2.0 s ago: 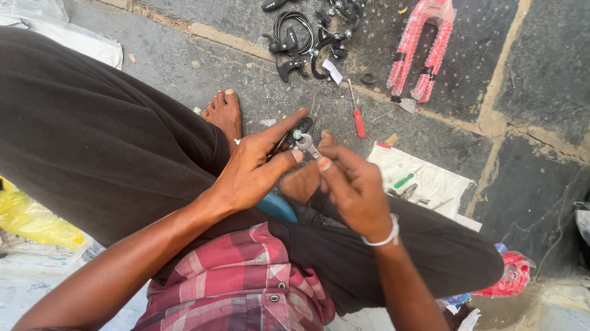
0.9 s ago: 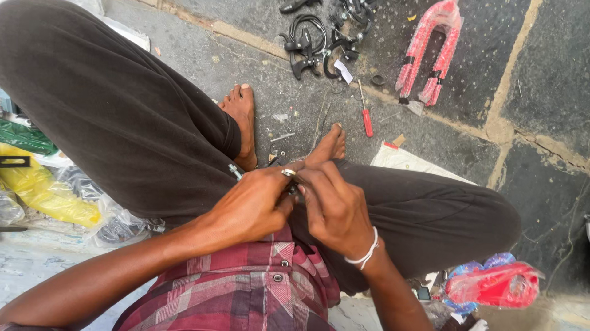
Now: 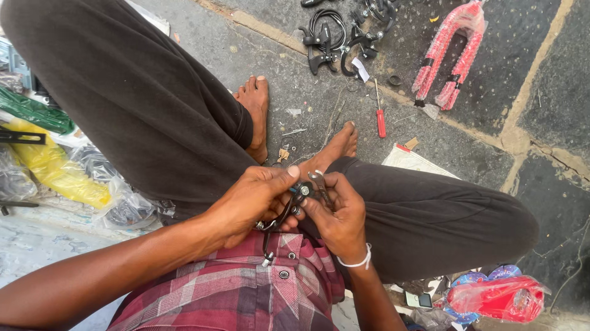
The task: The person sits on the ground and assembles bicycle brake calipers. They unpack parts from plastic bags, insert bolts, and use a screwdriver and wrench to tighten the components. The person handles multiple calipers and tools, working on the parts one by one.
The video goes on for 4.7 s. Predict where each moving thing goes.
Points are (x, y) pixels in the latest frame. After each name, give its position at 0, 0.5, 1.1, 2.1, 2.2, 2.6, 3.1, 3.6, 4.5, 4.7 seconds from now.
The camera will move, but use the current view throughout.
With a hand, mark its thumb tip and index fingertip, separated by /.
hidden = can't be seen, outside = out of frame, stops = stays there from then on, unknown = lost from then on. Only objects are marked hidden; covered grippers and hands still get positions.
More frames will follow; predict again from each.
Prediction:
small silver wrench: (322, 188) (318, 185) (323, 179) (318, 185) (327, 175) (315, 187) (320, 185) (312, 190) (314, 196) (309, 198)
left hand: (295, 167)/(303, 195) (295, 167)/(298, 195) (292, 165)/(301, 192) (289, 165)/(303, 187) (289, 165)/(302, 187) (290, 164)/(305, 188) (294, 165)/(307, 188) (300, 171)/(311, 192) (301, 176)/(303, 203) (304, 178)/(299, 211)
right hand: (307, 198)/(312, 185) (302, 194)/(312, 186) (317, 191)/(319, 184) (333, 187)/(324, 173) (339, 185)/(327, 171) (327, 190)/(318, 180) (341, 189)/(324, 179) (329, 191)/(317, 178) (327, 199)/(323, 187) (323, 199)/(319, 186)

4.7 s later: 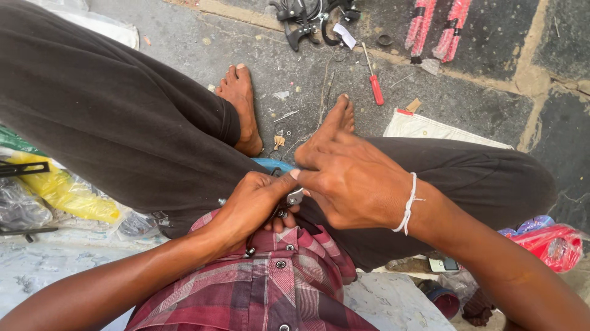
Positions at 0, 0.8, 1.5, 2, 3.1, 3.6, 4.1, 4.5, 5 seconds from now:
black brake caliper: (278, 208) (277, 197) (279, 194) (243, 215) (273, 196) (275, 206) (274, 212) (272, 202) (272, 194)
small silver wrench: (298, 195) (299, 186) (307, 182) (326, 171) (290, 203) (288, 199) (292, 206) (288, 192) (295, 184)
left hand: (294, 174)/(296, 208) (280, 156)/(294, 188) (280, 160)/(293, 188) (236, 149)/(241, 194) (275, 162)/(285, 189) (270, 164)/(281, 188) (283, 177)/(293, 199) (267, 149)/(286, 182) (263, 170)/(283, 173)
right hand: (312, 194)/(307, 181) (309, 184)/(316, 180) (296, 182)/(313, 178) (327, 191)/(325, 183) (298, 211)/(291, 223) (290, 210)/(294, 218) (306, 200)/(307, 186) (288, 196)/(294, 185) (286, 189)/(293, 179)

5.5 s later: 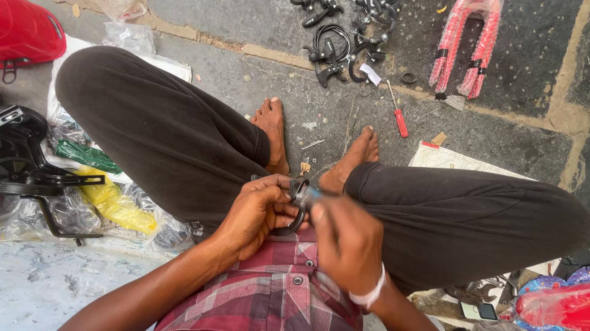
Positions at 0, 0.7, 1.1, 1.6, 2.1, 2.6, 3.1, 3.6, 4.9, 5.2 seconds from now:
small silver wrench: (312, 196) hidden hidden (315, 200) (329, 192) (310, 186) (309, 188) (338, 166) (308, 195) (311, 183)
left hand: (285, 195)/(300, 188) (286, 194)/(304, 179) (282, 176)/(302, 174) (281, 169)/(301, 174) (282, 168)/(305, 173) (282, 172)/(303, 176) (281, 173)/(303, 177) (279, 174)/(301, 179) (290, 174)/(310, 188) (285, 173)/(306, 185)
right hand: (317, 217)/(315, 209) (306, 234)/(311, 225) (325, 239)/(326, 231) (322, 238)/(320, 211) (321, 198)/(323, 186) (301, 193)/(313, 181) (301, 191)/(313, 183) (343, 176)/(336, 169) (330, 193)/(321, 178) (319, 185)/(323, 175)

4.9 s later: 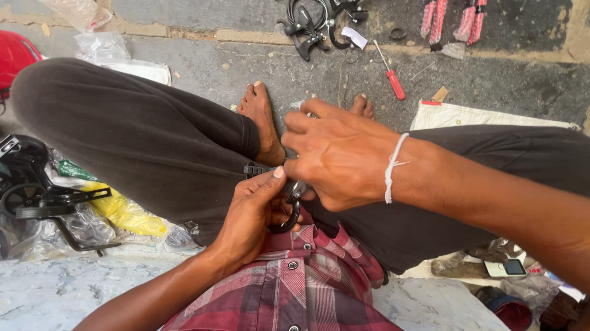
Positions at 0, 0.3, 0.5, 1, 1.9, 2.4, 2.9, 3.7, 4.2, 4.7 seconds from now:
black brake caliper: (292, 204) (286, 200) (285, 203) (317, 38) (242, 62) stops
black brake caliper: (337, 22) (337, 22) (337, 22) (337, 22) (361, 18) outside (388, 7) (315, 35) (324, 62) (324, 63)
small silver wrench: (298, 190) (301, 176) (308, 188) (391, 133) outside outside outside (380, 77) (370, 75) (382, 71)
left hand: (278, 170)/(302, 182) (273, 170)/(298, 178) (276, 173)/(298, 181) (312, 47)/(300, 46) (359, 33)/(345, 35) outside (389, 23)/outside (309, 43)/(336, 21) (330, 72)/(343, 59) (306, 31)/(335, 57)
right hand: (320, 185)/(309, 171) (310, 178)/(313, 166) (307, 189)/(316, 179) outside outside outside outside (380, 55)/(366, 65) (373, 89)/(364, 90) (364, 80)/(383, 68)

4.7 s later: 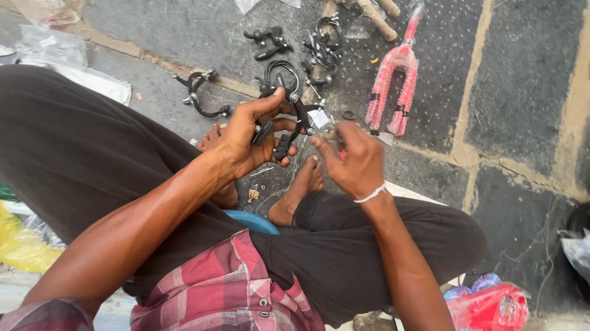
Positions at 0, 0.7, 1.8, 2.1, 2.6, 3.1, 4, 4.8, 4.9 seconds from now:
black brake caliper: (288, 118) (299, 121) (303, 113) (301, 114) (312, 131) (318, 136) (323, 142) (314, 126) (317, 126)
small silver wrench: (330, 136) (343, 113) (336, 138) (329, 145) (339, 133) (358, 120) (358, 117) (354, 115) (361, 115)
left hand: (279, 90)/(296, 115) (294, 103)/(313, 118) (305, 129)/(320, 100) (306, 132)/(319, 99) (320, 162)/(326, 111) (327, 174)/(331, 116) (330, 181)/(336, 124) (314, 129)/(325, 121) (306, 124)/(313, 130)
right hand: (316, 139)/(331, 134) (325, 127)/(342, 100) (336, 145)/(338, 119) (325, 137)/(328, 123) (332, 134)/(325, 141) (351, 118)/(353, 113) (350, 116)/(361, 134) (344, 116)/(341, 124) (339, 117)/(339, 122)

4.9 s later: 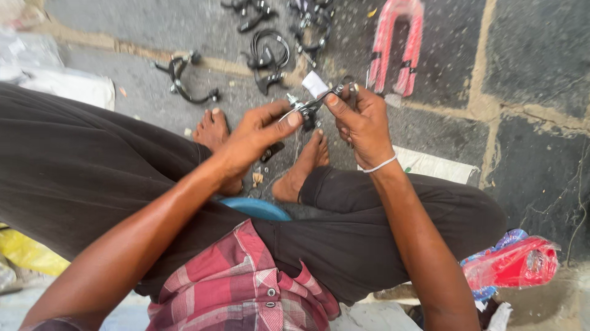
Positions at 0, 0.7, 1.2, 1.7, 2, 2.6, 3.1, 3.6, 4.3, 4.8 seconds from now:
black brake caliper: (304, 110) (256, 99) (229, 146) (238, 158) (233, 160) (230, 155) (228, 148) (227, 149) (229, 155) (221, 151)
small silver wrench: (351, 92) (275, 135) stops
red-handled screwdriver: hidden (335, 107) (336, 114) (263, 226) (263, 230) (256, 212) (266, 224) (265, 231) (250, 226) (253, 225)
left hand: (290, 113)/(301, 116) (242, 105)/(234, 115) (194, 137)/(211, 164) (204, 145)/(225, 171) (199, 149)/(223, 173) (197, 144)/(218, 169) (191, 136)/(208, 162) (192, 140)/(206, 162) (193, 144)/(205, 165) (186, 141)/(200, 166)
right hand: (327, 98)/(328, 103) (326, 124)/(337, 114) (349, 124)/(339, 118) (268, 241)/(271, 220) (268, 244)/(274, 222) (271, 237)/(262, 213) (266, 236)/(275, 225) (267, 238)/(273, 231) (249, 241)/(260, 223) (246, 234)/(254, 223)

